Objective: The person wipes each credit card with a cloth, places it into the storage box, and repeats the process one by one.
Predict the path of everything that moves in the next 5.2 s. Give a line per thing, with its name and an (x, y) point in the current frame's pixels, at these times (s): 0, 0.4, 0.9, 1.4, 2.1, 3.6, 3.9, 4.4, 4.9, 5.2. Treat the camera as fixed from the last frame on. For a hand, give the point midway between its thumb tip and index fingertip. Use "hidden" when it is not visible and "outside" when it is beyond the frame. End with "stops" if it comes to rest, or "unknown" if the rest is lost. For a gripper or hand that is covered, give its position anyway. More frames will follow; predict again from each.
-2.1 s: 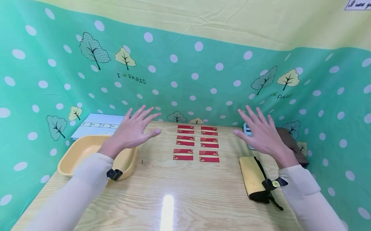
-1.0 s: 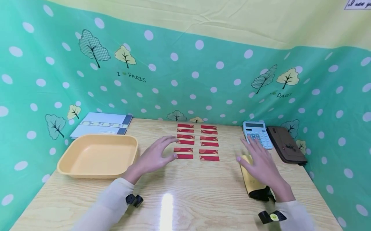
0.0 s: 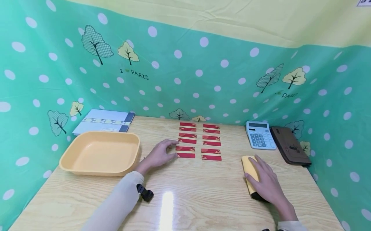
yellow cloth with black edging: (253, 176) (252, 176) (252, 176) (247, 169) (230, 152) (213, 154) (212, 154) (209, 154) (205, 157) (205, 158)
red credit card: (185, 152) (185, 152) (185, 152) (184, 151) (185, 136) (193, 139) (192, 140) (193, 140) (192, 143) (192, 143)
left hand: (176, 150) (177, 152) (176, 153) (175, 151) (175, 135) (188, 137) (188, 137) (190, 138) (192, 140) (192, 140)
right hand: (246, 166) (246, 167) (246, 166) (242, 159) (225, 140) (206, 144) (205, 144) (202, 145) (197, 148) (197, 148)

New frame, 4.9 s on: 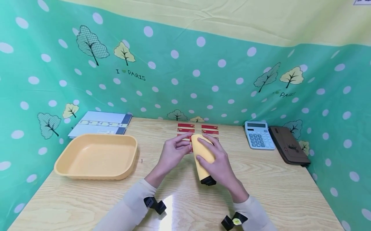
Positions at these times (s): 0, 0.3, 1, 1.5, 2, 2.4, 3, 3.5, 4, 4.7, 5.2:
yellow cloth with black edging: (203, 158) (204, 159) (217, 152) (222, 150) (224, 150) (225, 149) (224, 150) (223, 149) (224, 150) (219, 151) (211, 155)
red credit card: (191, 144) (191, 144) (195, 139) (194, 137) (194, 138) (190, 135) (191, 133) (191, 134) (195, 134) (198, 137) (196, 140)
left hand: (191, 141) (190, 141) (185, 136) (182, 138) (180, 137) (177, 133) (177, 133) (178, 133) (182, 131) (186, 134) (192, 137)
right hand: (195, 149) (196, 149) (210, 140) (216, 138) (217, 138) (218, 137) (218, 137) (218, 137) (217, 138) (212, 140) (204, 145)

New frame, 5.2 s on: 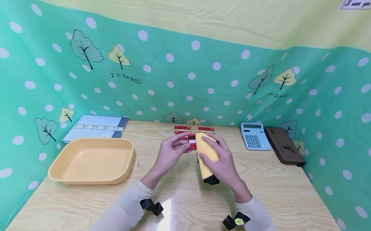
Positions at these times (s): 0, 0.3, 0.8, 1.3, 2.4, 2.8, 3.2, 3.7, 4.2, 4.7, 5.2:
yellow cloth with black edging: (207, 157) (204, 159) (205, 159) (215, 154) (224, 150) (225, 150) (226, 150) (226, 150) (227, 150) (229, 149) (230, 149)
red credit card: (192, 142) (191, 145) (191, 144) (194, 141) (147, 132) (127, 137) (117, 146) (112, 153) (113, 154) (112, 153) (115, 158)
left hand: (188, 140) (189, 141) (189, 141) (183, 138) (130, 127) (111, 133) (102, 142) (99, 148) (99, 149) (98, 148) (118, 141)
right hand: (199, 147) (196, 150) (197, 148) (208, 142) (217, 138) (218, 137) (219, 138) (220, 138) (221, 138) (222, 137) (224, 137)

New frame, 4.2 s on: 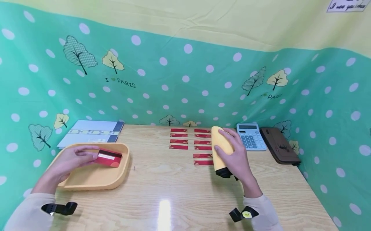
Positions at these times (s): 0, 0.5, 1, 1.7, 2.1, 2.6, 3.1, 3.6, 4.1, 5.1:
yellow cloth with black edging: (222, 151) (223, 150) (225, 150) (238, 146) (240, 146) (242, 145) (243, 144) (242, 144) (242, 144) (228, 147)
red credit card: (203, 159) (203, 159) (203, 159) (203, 159) (203, 159) (203, 159) (204, 157) (203, 156) (199, 156) (185, 135)
left hand: (94, 153) (93, 152) (113, 145) (176, 152) (191, 155) (196, 157) (195, 160) (194, 160) (189, 157) (173, 136)
right hand: (215, 139) (217, 138) (219, 138) (234, 134) (236, 133) (238, 132) (239, 131) (238, 131) (238, 131) (222, 135)

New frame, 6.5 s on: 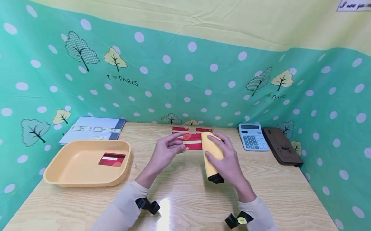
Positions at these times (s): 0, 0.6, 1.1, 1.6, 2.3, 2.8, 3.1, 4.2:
yellow cloth with black edging: (213, 157) (206, 160) (203, 162) (208, 158) (220, 153) stops
left hand: (183, 140) (187, 144) (189, 144) (187, 143) (179, 137) (179, 139) (178, 139) (175, 137)
right hand: (205, 145) (197, 151) (194, 152) (200, 147) (213, 141) stops

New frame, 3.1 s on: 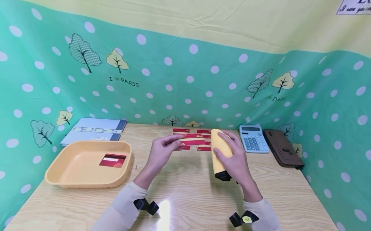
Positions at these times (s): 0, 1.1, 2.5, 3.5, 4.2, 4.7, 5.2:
yellow cloth with black edging: (221, 154) (222, 154) (220, 155) (212, 160) (204, 165) (211, 161) (221, 155)
red credit card: (192, 139) (189, 140) (190, 141) (193, 145) (191, 150) (194, 148) (197, 145)
left hand: (179, 140) (176, 138) (177, 140) (184, 143) (188, 146) (188, 146) (184, 142)
right hand: (215, 142) (216, 142) (214, 144) (204, 149) (195, 155) (203, 150) (215, 143)

